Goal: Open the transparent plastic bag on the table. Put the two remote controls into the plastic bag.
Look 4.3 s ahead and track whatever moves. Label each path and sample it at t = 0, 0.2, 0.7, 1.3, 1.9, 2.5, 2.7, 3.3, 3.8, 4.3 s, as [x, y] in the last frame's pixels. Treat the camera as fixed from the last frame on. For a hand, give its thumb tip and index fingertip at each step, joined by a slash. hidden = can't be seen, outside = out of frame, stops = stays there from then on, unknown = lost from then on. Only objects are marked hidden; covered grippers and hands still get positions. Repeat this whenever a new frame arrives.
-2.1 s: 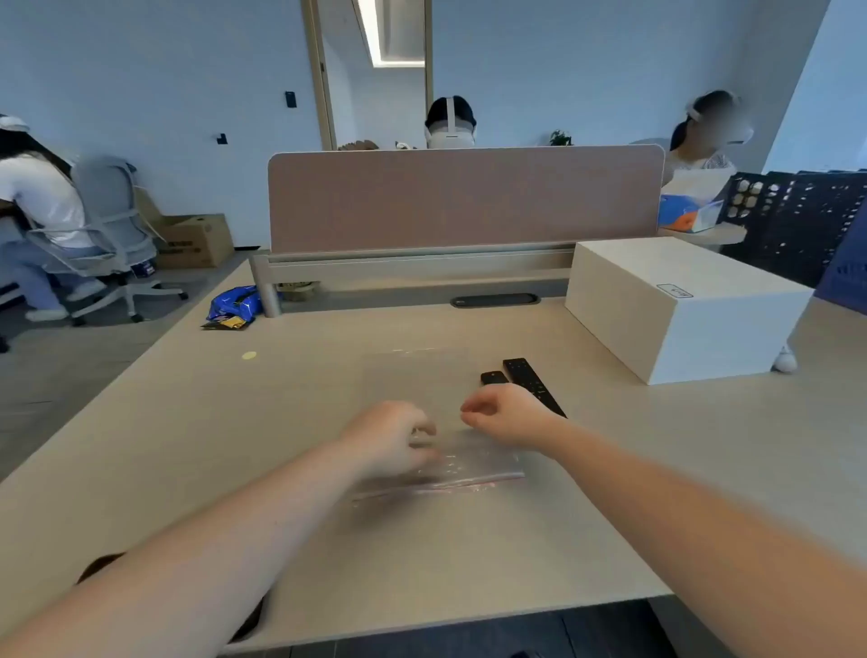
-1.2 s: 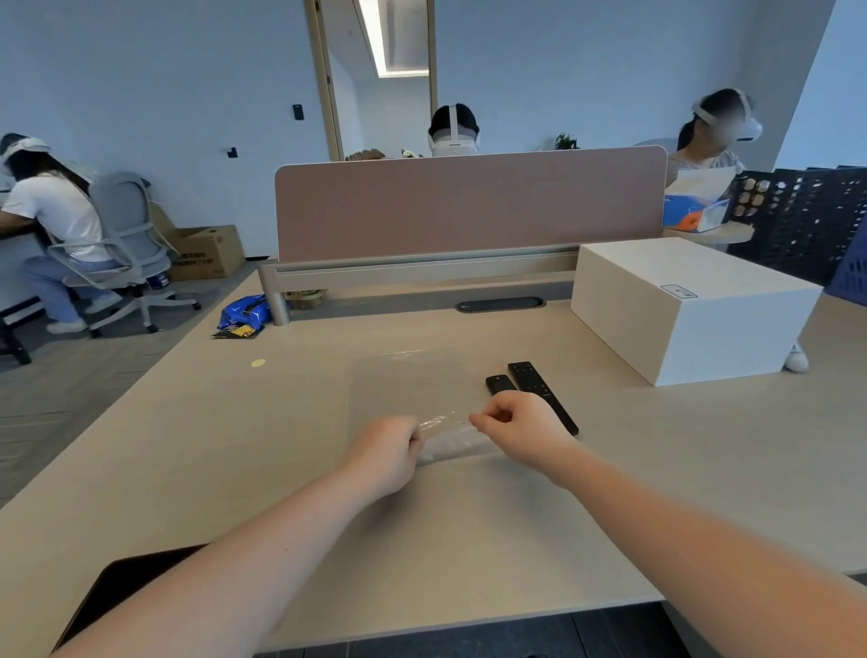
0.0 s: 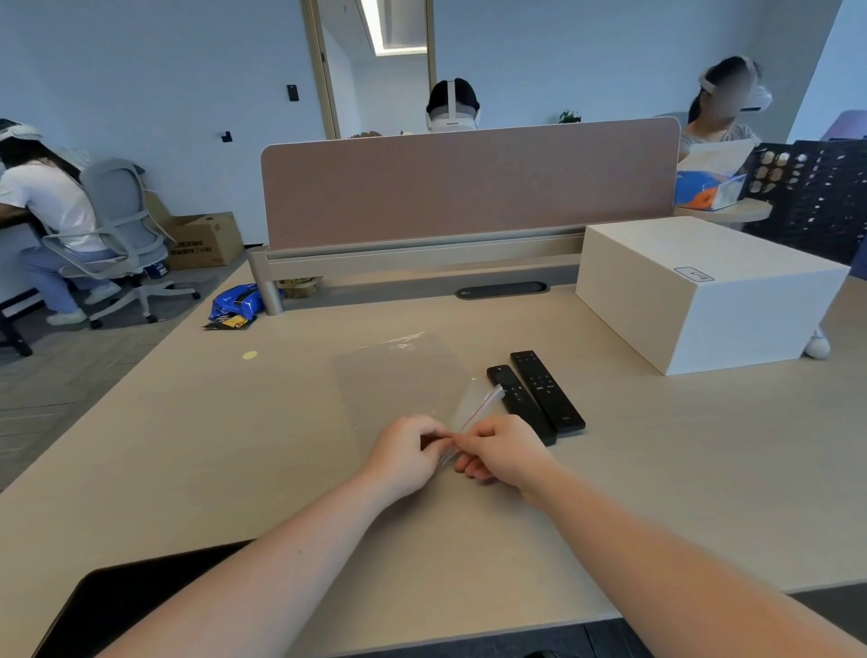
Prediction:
transparent zip plastic bag: [410, 391] [396, 396] [409, 398] [419, 396] [427, 396] [434, 394] [427, 397] [416, 380] [411, 372] [394, 370]
shorter black remote control: [522, 403] [522, 403] [522, 403] [522, 403] [512, 395] [502, 335] [489, 348] [464, 428] [438, 412] [393, 385]
left hand: [451, 439]/[454, 441] [428, 418]/[432, 424] [403, 408]/[418, 400] [383, 371]/[390, 369] [411, 416]/[400, 433] [410, 404]/[402, 422] [407, 403]/[406, 421] [391, 378]/[399, 387] [425, 392]/[429, 396] [410, 393]/[417, 400]
right hand: [456, 435]/[455, 456] [462, 435]/[462, 456] [484, 440]/[469, 458] [478, 419]/[487, 459] [520, 421]/[534, 422] [531, 373]/[536, 368] [521, 382]/[523, 360] [495, 435]/[494, 420] [449, 422]/[465, 439] [417, 419]/[424, 419]

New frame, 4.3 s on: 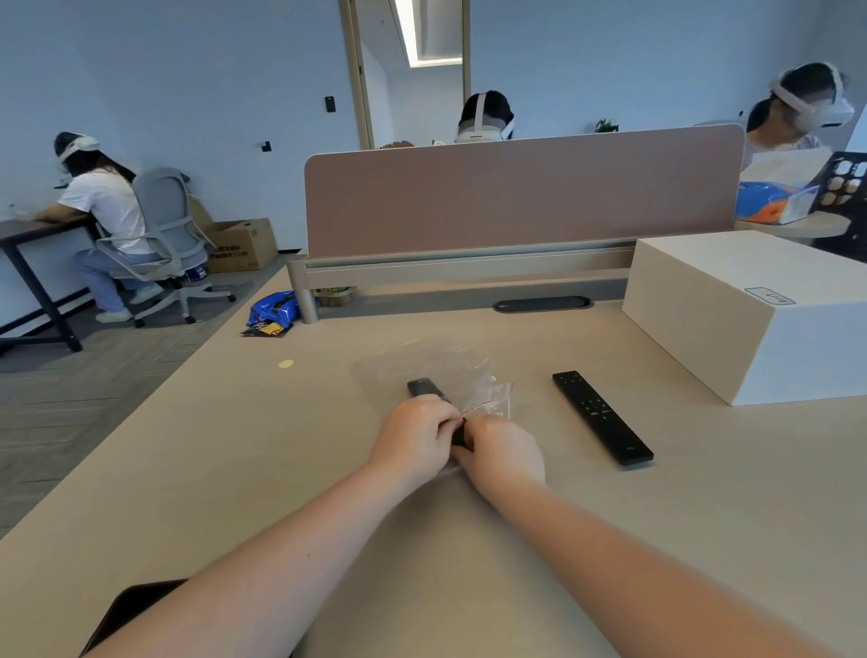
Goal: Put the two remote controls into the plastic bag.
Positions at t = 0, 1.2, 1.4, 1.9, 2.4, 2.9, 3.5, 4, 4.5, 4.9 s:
transparent zip plastic bag: [436, 389] [440, 394] [435, 396] [439, 410] [445, 410] [443, 397] [439, 405] [437, 403] [437, 408] [442, 411]
longer black remote control: [601, 417] [615, 417] [615, 420] [538, 408] [539, 479] [480, 435] [465, 421] [455, 404] stops
left hand: [453, 415]/[460, 422] [448, 458]/[451, 465] [427, 469]/[433, 477] [433, 414]/[437, 418] [438, 405]/[444, 415] [445, 409]/[447, 414] [434, 421]/[442, 425] [434, 424]/[439, 432] [431, 451]/[423, 450] [392, 452]/[422, 442]
right hand: [458, 442]/[466, 442] [597, 442]/[611, 418] [608, 437]/[612, 439] [549, 418]/[538, 384] [556, 470]/[539, 453] [494, 453]/[491, 449] [477, 453]/[496, 439] [498, 445]/[485, 451] [513, 413]/[511, 397] [530, 424]/[521, 428]

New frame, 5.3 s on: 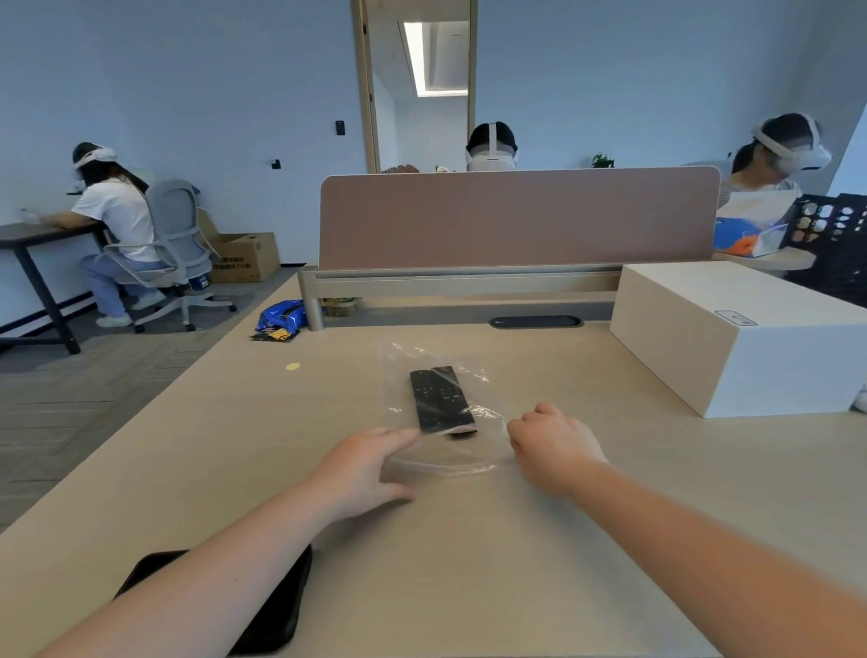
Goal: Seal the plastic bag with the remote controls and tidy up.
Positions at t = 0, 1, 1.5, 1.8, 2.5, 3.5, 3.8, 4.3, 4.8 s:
left hand: [413, 485]/[418, 432] [378, 469]/[359, 480] [367, 491]/[370, 480] [374, 487]/[372, 477] [364, 492]/[373, 476] [356, 498]/[368, 483] [355, 493]/[365, 478] [387, 482]/[372, 490] [389, 416]/[375, 442]
right hand: [527, 436]/[521, 436] [442, 485]/[426, 478] [464, 498]/[444, 486] [463, 498]/[447, 484] [463, 491]/[448, 479] [567, 481]/[542, 472] [583, 494]/[554, 473] [587, 506]/[557, 479] [555, 420]/[535, 408]

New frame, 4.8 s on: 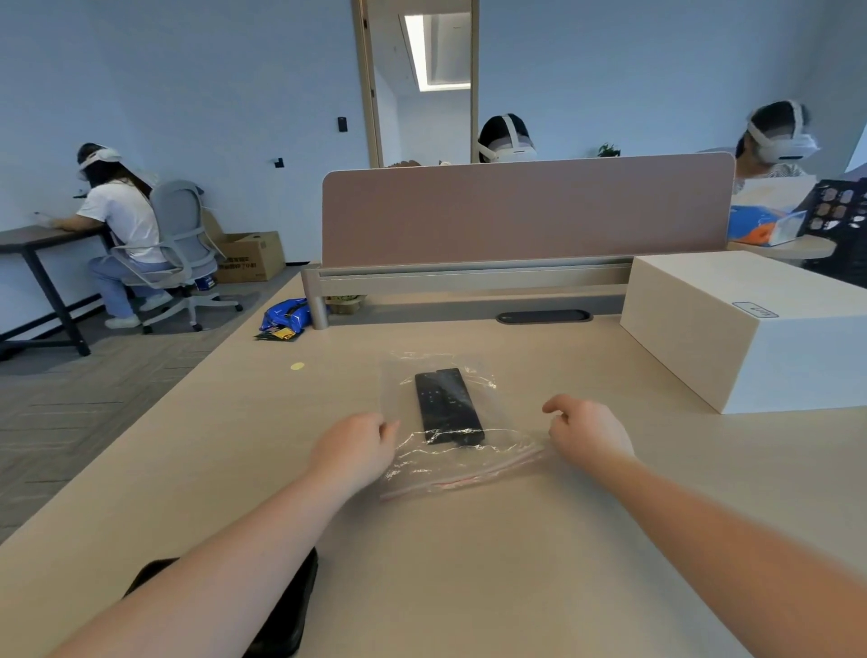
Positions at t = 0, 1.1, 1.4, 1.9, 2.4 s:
transparent zip plastic bag: [451, 423] [480, 409] [552, 399] [605, 380] [602, 378]
shorter black remote control: [433, 408] [468, 398] [537, 385] [587, 368] [587, 366]
longer black remote control: [462, 407] [493, 400] [562, 388] [615, 371] [614, 369]
left hand: [395, 416]/[381, 442] [428, 377]/[440, 373] [493, 363]/[501, 360] [542, 349]/[547, 346] [547, 362]/[538, 351]
right hand: [567, 418]/[545, 406] [541, 370]/[527, 349] [607, 359]/[589, 339] [651, 337]/[641, 327] [663, 364]/[649, 346]

